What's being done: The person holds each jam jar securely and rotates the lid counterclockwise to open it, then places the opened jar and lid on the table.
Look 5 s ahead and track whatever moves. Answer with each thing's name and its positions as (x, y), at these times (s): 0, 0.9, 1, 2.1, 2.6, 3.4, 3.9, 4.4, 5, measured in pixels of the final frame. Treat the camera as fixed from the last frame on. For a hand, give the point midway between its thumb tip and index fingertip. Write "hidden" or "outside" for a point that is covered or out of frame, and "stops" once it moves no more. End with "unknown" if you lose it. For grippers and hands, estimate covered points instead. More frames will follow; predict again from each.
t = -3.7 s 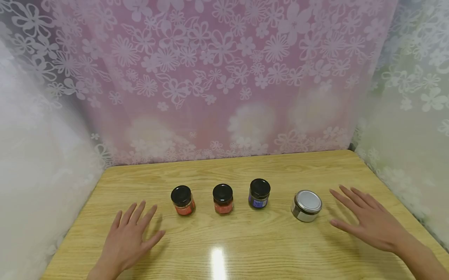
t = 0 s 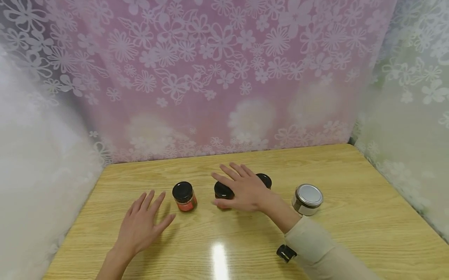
glass jam jar with orange-red label: (185, 198) (185, 198) (185, 198) (185, 199) (185, 199) (183, 196) (186, 194) (188, 197) (195, 209)
black jar lid with white underside: (182, 191) (182, 191) (182, 191) (182, 191) (182, 191) (179, 189) (183, 185) (186, 188) (200, 200)
left hand: (175, 204) (182, 197) (182, 197) (192, 197) (195, 197) (193, 195) (196, 193) (200, 196) (207, 208)

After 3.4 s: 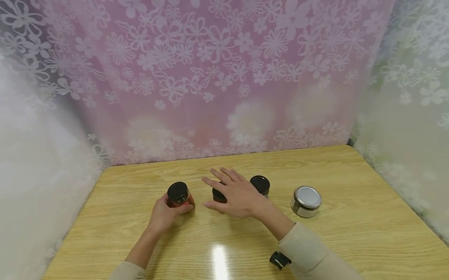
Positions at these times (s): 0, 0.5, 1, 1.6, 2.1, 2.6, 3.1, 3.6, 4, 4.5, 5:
glass jam jar with orange-red label: (181, 199) (184, 197) (186, 200) (193, 212) (205, 221) (211, 229) (213, 232) (216, 237) (215, 239) (214, 241) (213, 237)
black jar lid with white underside: (177, 191) (181, 188) (184, 191) (198, 203) (213, 214) (221, 223) (224, 226) (227, 231) (227, 233) (226, 236) (225, 230)
left hand: (192, 198) (195, 196) (198, 199) (205, 211) (212, 221) (217, 228) (218, 231) (222, 236) (223, 239) (222, 241) (220, 238)
right hand: (209, 190) (216, 187) (225, 191) (232, 197) (233, 206) (226, 215) (225, 221) (225, 227) (224, 229) (223, 234) (227, 225)

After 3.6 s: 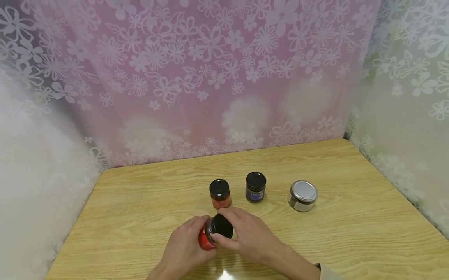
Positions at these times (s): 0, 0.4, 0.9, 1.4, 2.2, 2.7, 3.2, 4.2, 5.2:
glass jam jar with orange-red label: (213, 233) (211, 236) (210, 238) (210, 234) (209, 236) (208, 238) (205, 235) (189, 214) (184, 195)
left hand: (218, 233) (219, 236) (219, 238) (216, 234) (215, 236) (214, 238) (211, 237) (200, 213) (195, 196)
right hand: (220, 224) (219, 226) (219, 231) (222, 222) (220, 230) (221, 233) (221, 228) (224, 220) (218, 222)

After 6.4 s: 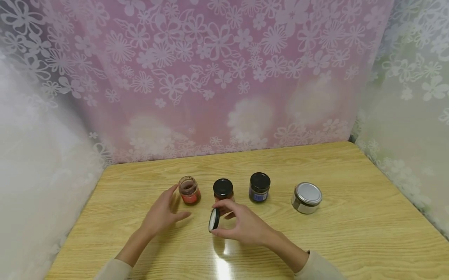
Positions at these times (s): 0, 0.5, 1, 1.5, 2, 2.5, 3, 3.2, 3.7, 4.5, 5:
black jar lid with white underside: (214, 220) (212, 219) (208, 223) (202, 225) (198, 226) (196, 225) (193, 226) (192, 226) (193, 228) stops
left hand: (189, 198) (182, 207) (182, 215) (181, 220) unknown
right hand: (216, 217) (215, 216) (210, 221) (205, 224) (201, 226) (201, 226) (199, 227) (199, 228) (197, 226) (212, 215) (234, 198)

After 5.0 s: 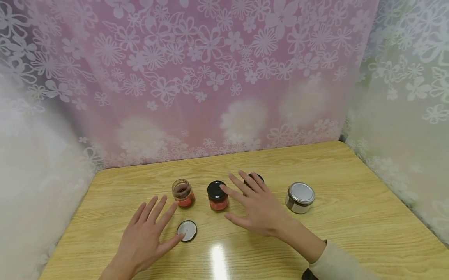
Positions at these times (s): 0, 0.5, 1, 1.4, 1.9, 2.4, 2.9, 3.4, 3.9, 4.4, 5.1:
left hand: (185, 220) (193, 216) (204, 209) (211, 206) (213, 204) (214, 198) (219, 195) (224, 194) (228, 196) (228, 197) (230, 200)
right hand: (228, 199) (243, 192) (249, 188) unknown

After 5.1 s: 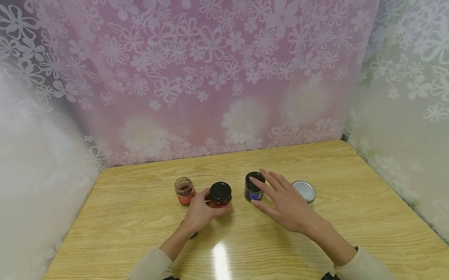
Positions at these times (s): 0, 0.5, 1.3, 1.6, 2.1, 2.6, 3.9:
glass jam jar with red label: (220, 200) (220, 208) (222, 214) (223, 218) (223, 223) stops
black jar lid: (220, 192) (222, 199) (225, 207) (227, 211) (230, 217) (231, 219) (236, 217)
left hand: (231, 198) (231, 207) (231, 215) (232, 219) (231, 223) stops
right hand: (257, 190) (249, 196) (242, 201) (238, 205) (233, 210) (230, 215) (234, 215)

